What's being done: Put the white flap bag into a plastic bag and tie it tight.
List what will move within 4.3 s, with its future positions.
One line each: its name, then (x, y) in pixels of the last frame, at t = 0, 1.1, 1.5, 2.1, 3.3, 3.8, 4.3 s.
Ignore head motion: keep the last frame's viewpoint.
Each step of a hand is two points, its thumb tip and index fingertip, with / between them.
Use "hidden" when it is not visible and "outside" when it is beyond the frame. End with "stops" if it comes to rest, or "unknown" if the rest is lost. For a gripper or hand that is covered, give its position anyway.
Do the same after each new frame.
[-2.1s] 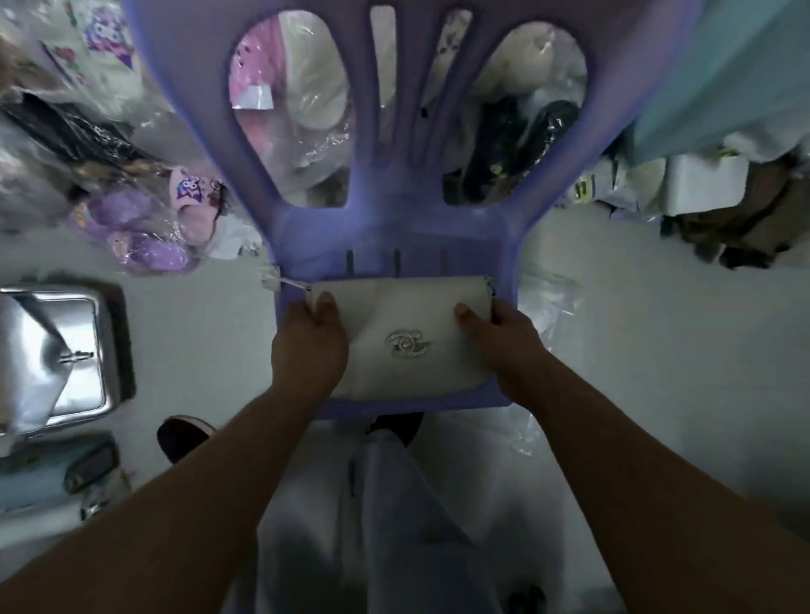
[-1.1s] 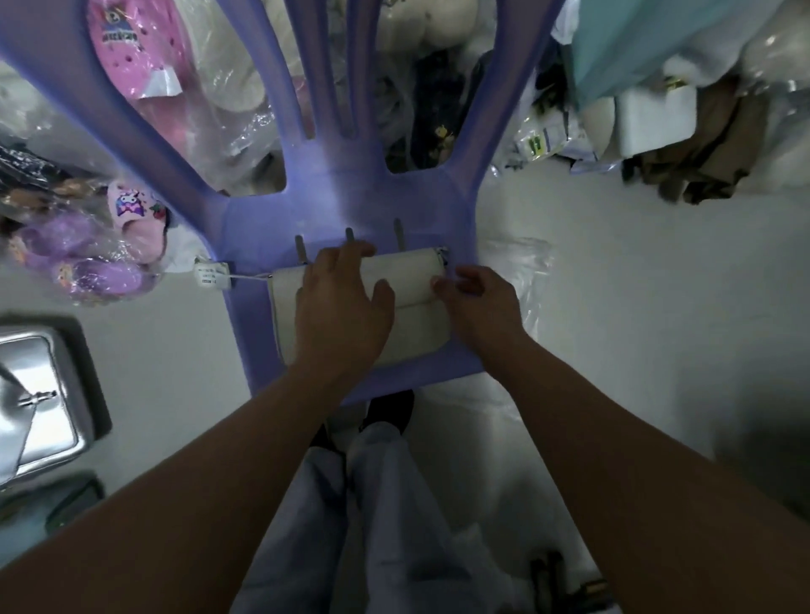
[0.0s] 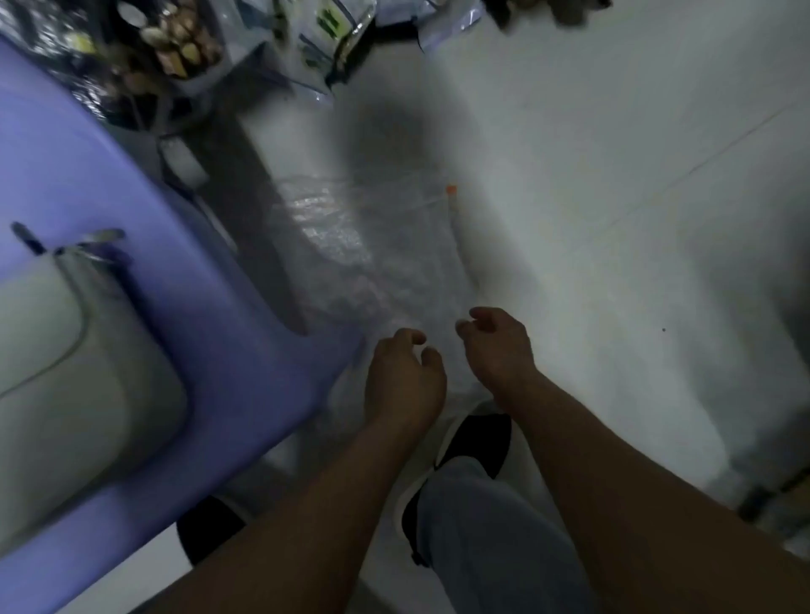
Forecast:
white flap bag: (63, 386) (63, 386) (63, 386) (63, 386) (63, 386) (76, 417) outside
clear plastic bag: (386, 285) (421, 286) (149, 185) hidden outside outside outside
left hand: (429, 344)/(424, 333) (408, 325)/(408, 330) (357, 162)/(306, 225) unknown
right hand: (456, 316)/(468, 307) (513, 302)/(488, 323) (394, 352)/(395, 410) unknown

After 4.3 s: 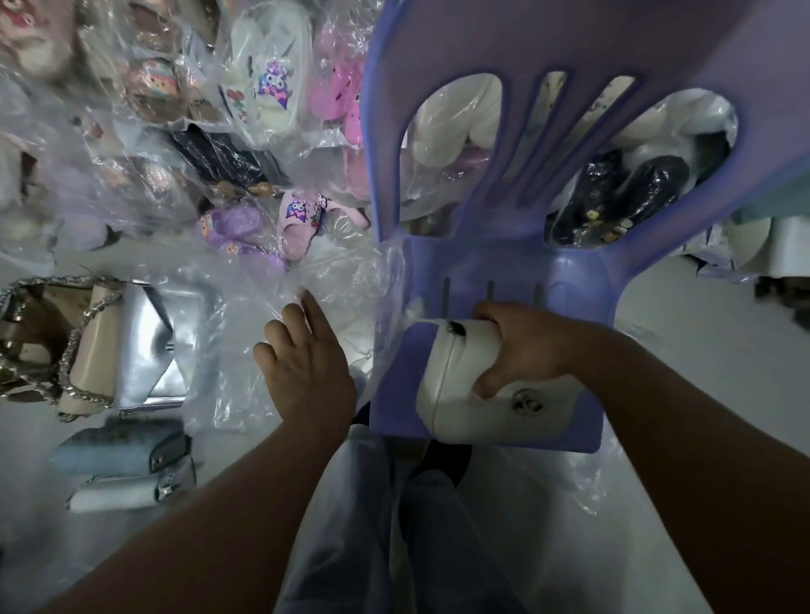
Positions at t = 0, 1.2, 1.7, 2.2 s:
white flap bag: (494, 386) (487, 343) (463, 295) (471, 270)
clear plastic bag: (304, 335) (355, 241) (413, 240) (437, 210)
left hand: (326, 372)/(291, 301) (433, 294)/(456, 275) (391, 324)/(389, 348) (415, 270)/(424, 261)
right hand: (470, 400)/(471, 341) (439, 302)/(494, 259) (453, 295)/(499, 244) (451, 290)/(495, 229)

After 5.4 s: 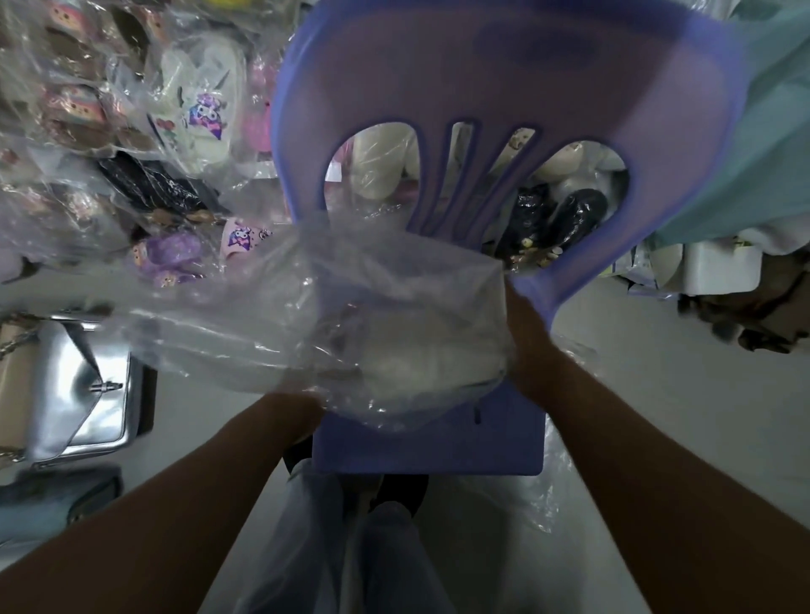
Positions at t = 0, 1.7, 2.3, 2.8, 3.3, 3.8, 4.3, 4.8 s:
white flap bag: hidden (400, 282) (394, 291) (402, 281) (440, 300) (428, 331) (427, 325) (421, 318)
clear plastic bag: hidden (419, 258) (378, 273) (383, 261) (421, 274) (422, 295) (415, 319) (412, 321)

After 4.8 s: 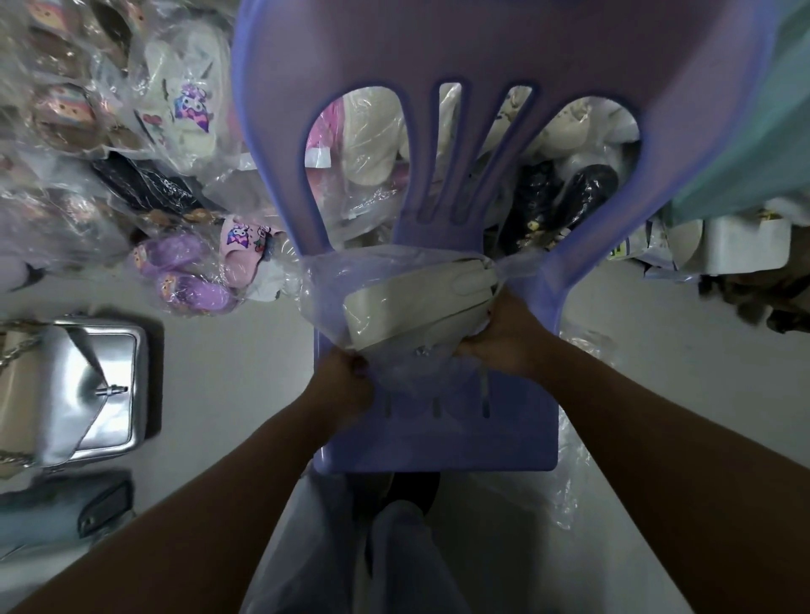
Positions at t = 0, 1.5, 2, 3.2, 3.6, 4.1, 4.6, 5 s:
white flap bag: (420, 308) (445, 259) (449, 258) (459, 241) (466, 241) (470, 268) (450, 295) (443, 309)
clear plastic bag: (411, 310) (444, 232) (459, 211) (481, 182) (476, 198) (478, 238) (447, 269) (449, 279)
left hand: (367, 386)/(367, 386) (311, 239)/(329, 193) (286, 76)/(319, 105) (333, 106)/(313, 72) (425, 46)/(410, 76) (436, 178)/(437, 207) (394, 177)/(417, 195) (445, 153)/(420, 210)
right hand: (434, 346)/(454, 295) (553, 167)/(554, 169) (663, 153)/(650, 151) (794, 44)/(730, 67) (560, 134)/(590, 112) (562, 91)/(534, 134) (478, 157)/(475, 200) (499, 138)/(501, 140)

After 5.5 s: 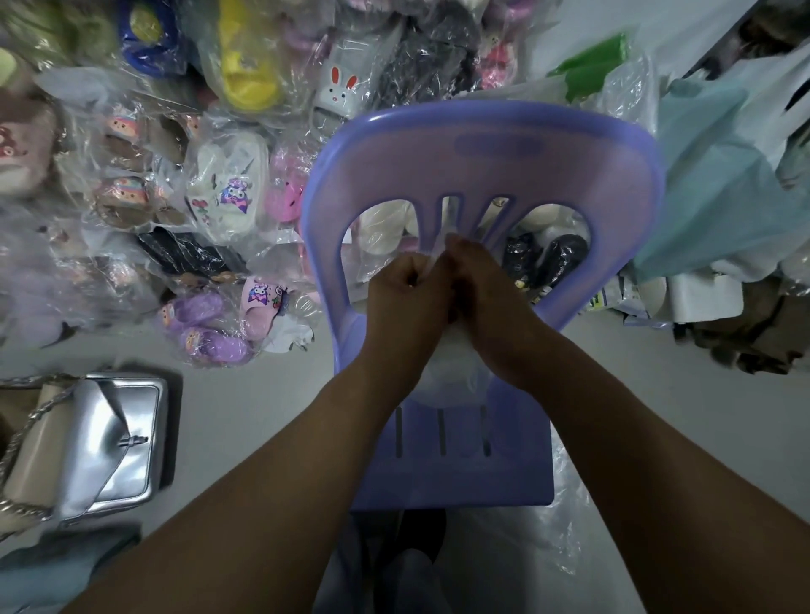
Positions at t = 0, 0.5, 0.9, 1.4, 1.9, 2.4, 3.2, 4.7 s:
white flap bag: (449, 367) (458, 368) (444, 353) (438, 360) (456, 362) (451, 361) (476, 385) hidden
clear plastic bag: (449, 354) (460, 347) (450, 338) (443, 345) (456, 346) (454, 345) (479, 372) hidden
left hand: (447, 254)/(445, 284) (464, 288)/(420, 268) (430, 291)/(451, 266) (461, 294)/(454, 284) (435, 283)/(432, 292) (452, 263)/(460, 283) (453, 286)/(470, 323) unknown
right hand: (437, 240)/(419, 288) (469, 261)/(448, 264) (440, 295)/(434, 259) (472, 272)/(480, 275) (465, 292)/(460, 285) (476, 299)/(480, 297) (520, 306)/(530, 346) unknown

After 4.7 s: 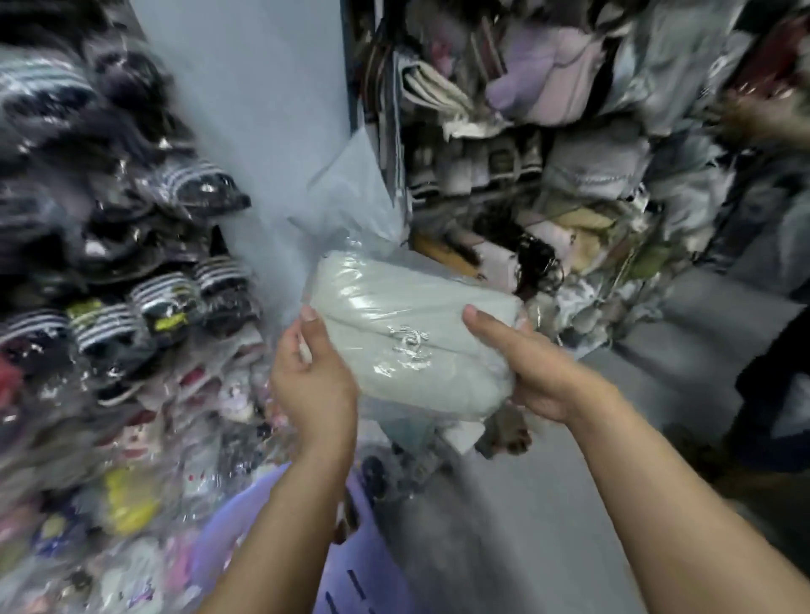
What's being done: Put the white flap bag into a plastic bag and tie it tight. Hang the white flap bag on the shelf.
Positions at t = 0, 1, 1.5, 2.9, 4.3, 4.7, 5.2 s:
white flap bag: (413, 337) (589, 246) (631, 199) (595, 170) hidden hidden hidden
clear plastic bag: (405, 323) (588, 235) (630, 191) (597, 167) hidden hidden hidden
left hand: (301, 311)/(318, 322) (516, 214)/(516, 212) (586, 173)/(569, 172) (596, 154)/(554, 163) (456, 382)/(431, 379) outside outside
right hand: (464, 310)/(459, 306) (643, 248)/(656, 233) (667, 201)/(665, 196) (605, 169)/(621, 160) (484, 356)/(435, 314) outside/(185, 568) outside

